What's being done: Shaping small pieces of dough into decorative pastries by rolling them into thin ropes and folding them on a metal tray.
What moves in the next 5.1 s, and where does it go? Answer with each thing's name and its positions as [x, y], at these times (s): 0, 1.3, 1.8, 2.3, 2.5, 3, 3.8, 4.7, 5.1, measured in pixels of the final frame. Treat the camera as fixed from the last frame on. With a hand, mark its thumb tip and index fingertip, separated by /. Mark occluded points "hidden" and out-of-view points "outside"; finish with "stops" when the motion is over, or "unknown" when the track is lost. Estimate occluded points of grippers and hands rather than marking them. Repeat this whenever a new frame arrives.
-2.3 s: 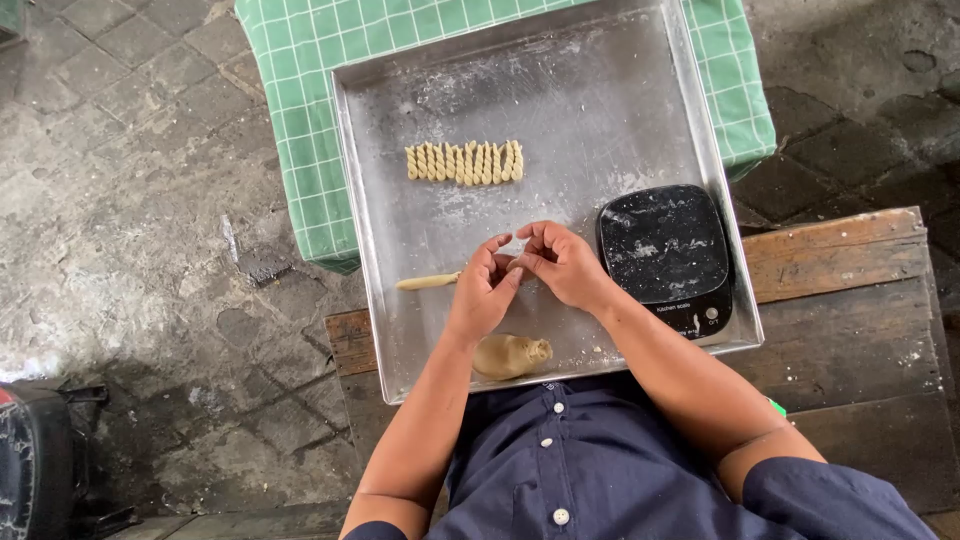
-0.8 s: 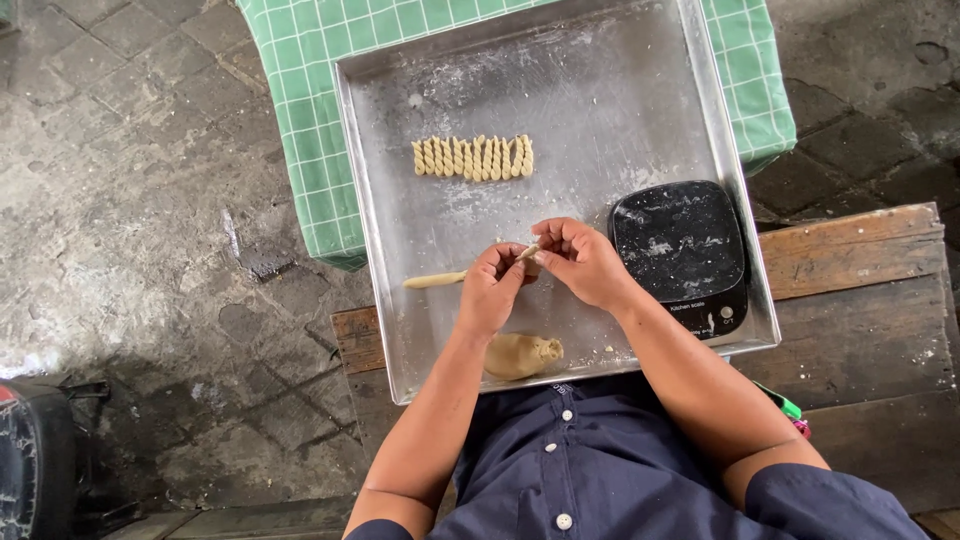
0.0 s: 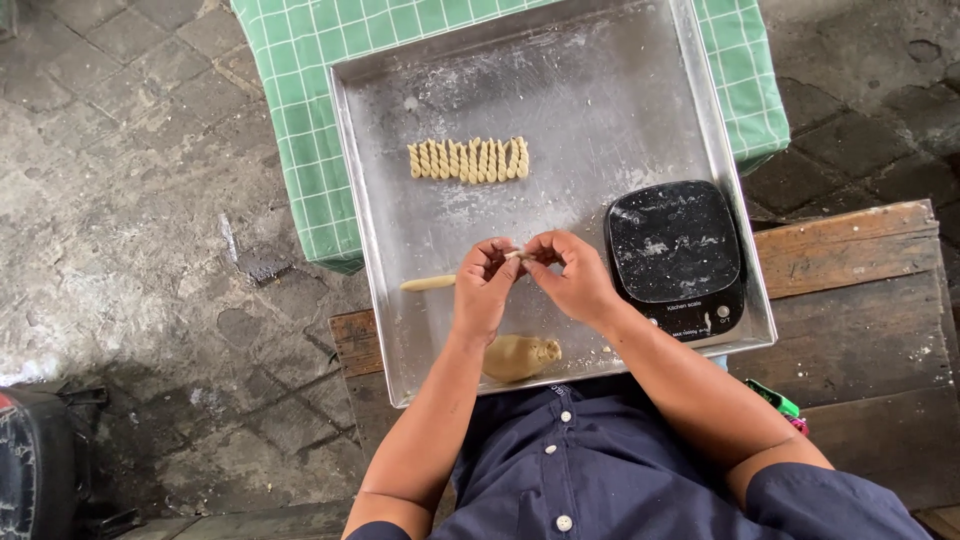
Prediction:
left hand: [515, 255]/[511, 247] [525, 269]/[518, 250] [523, 261]/[522, 263] [520, 255]/[520, 256] [523, 265]/[521, 262] [525, 260]/[520, 258] [518, 257]/[513, 254] [523, 268]/[516, 245] [524, 265]/[518, 247]
right hand: [529, 266]/[527, 252] [529, 255]/[525, 253] [530, 249]/[528, 252] [537, 251]/[529, 227] [531, 255]/[534, 257] [534, 244]/[532, 262] [531, 254]/[529, 256] [531, 258]/[528, 233] [529, 253]/[531, 252]

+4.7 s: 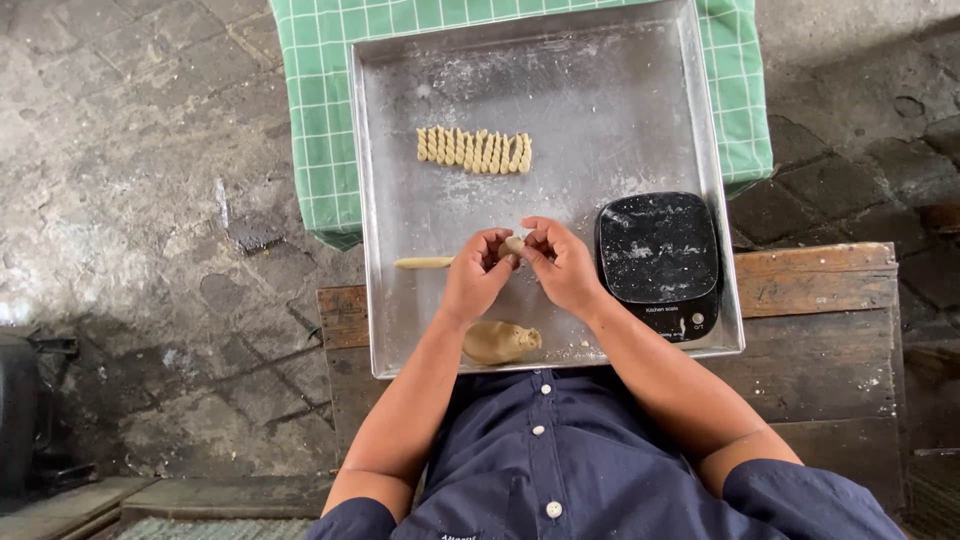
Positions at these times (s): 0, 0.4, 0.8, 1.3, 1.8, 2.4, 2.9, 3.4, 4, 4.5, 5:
left hand: [514, 256]/[510, 234] [515, 254]/[511, 236] [511, 252]/[509, 231] [516, 250]/[513, 241] [513, 248]/[505, 235] [502, 237]/[504, 232] [507, 239]/[509, 234] [504, 245]/[508, 239] [505, 239]/[506, 234] [504, 242]/[507, 239] [509, 246]/[507, 241]
right hand: [522, 247]/[522, 223] [521, 242]/[523, 242] [524, 246]/[521, 235] [518, 247]/[521, 237] [518, 240]/[516, 233] [518, 253]/[511, 238] [517, 253]/[518, 235] [517, 249]/[514, 237] [512, 244]/[513, 233] [516, 234]/[515, 238] [519, 234]/[518, 242]

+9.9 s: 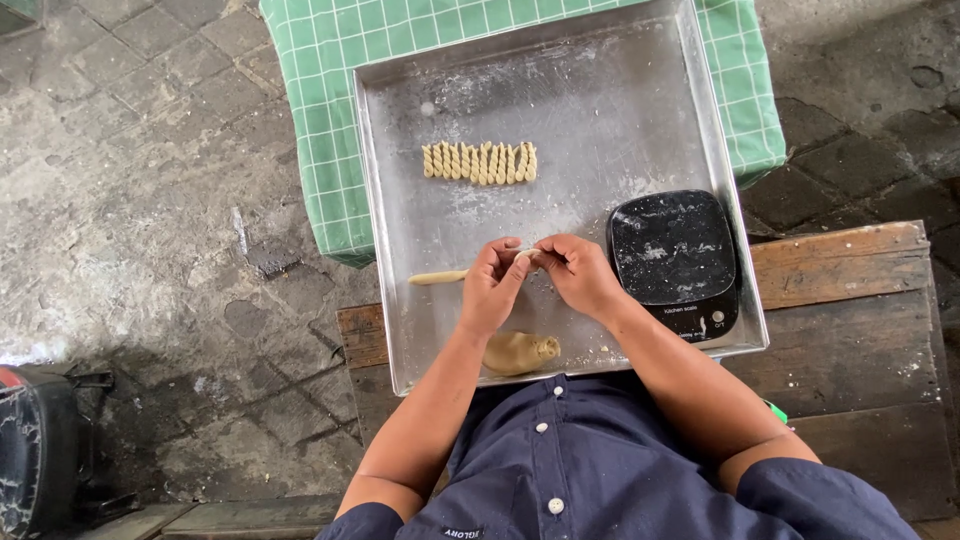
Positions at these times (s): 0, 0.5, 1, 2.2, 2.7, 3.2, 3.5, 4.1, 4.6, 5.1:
left hand: [523, 258]/[520, 246] [525, 256]/[526, 266] [521, 254]/[526, 253] [515, 261]/[517, 253] [523, 264]/[516, 234] [531, 269]/[516, 233] [533, 264]/[527, 253] [525, 261]/[522, 257] stops

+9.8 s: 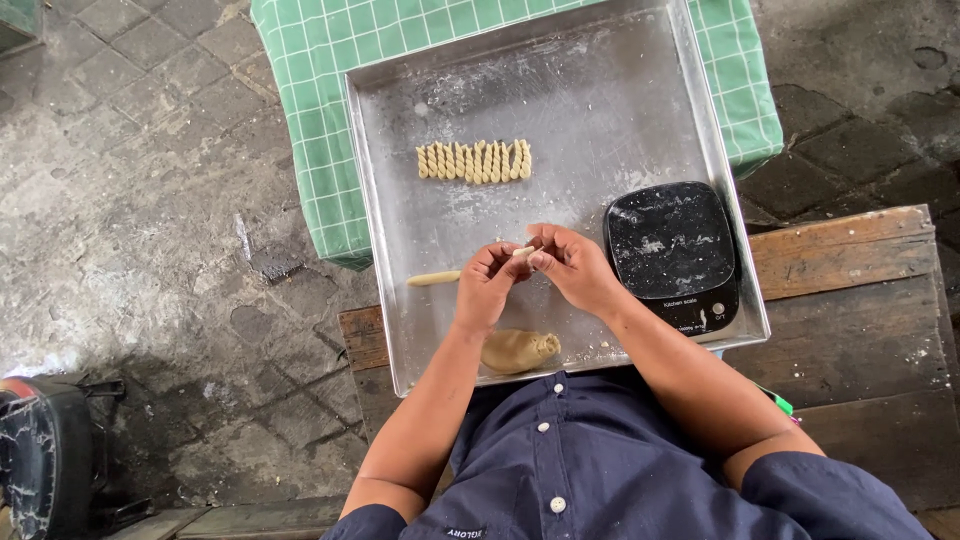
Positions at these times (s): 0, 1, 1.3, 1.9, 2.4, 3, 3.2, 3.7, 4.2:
right hand: [532, 251]/[531, 251] [527, 254]/[529, 255] [532, 246]/[534, 256] [533, 255]/[539, 261] [527, 256]/[525, 252] [529, 251]/[529, 251] [530, 249]/[531, 256] [533, 258]/[535, 219] [534, 263]/[530, 236]

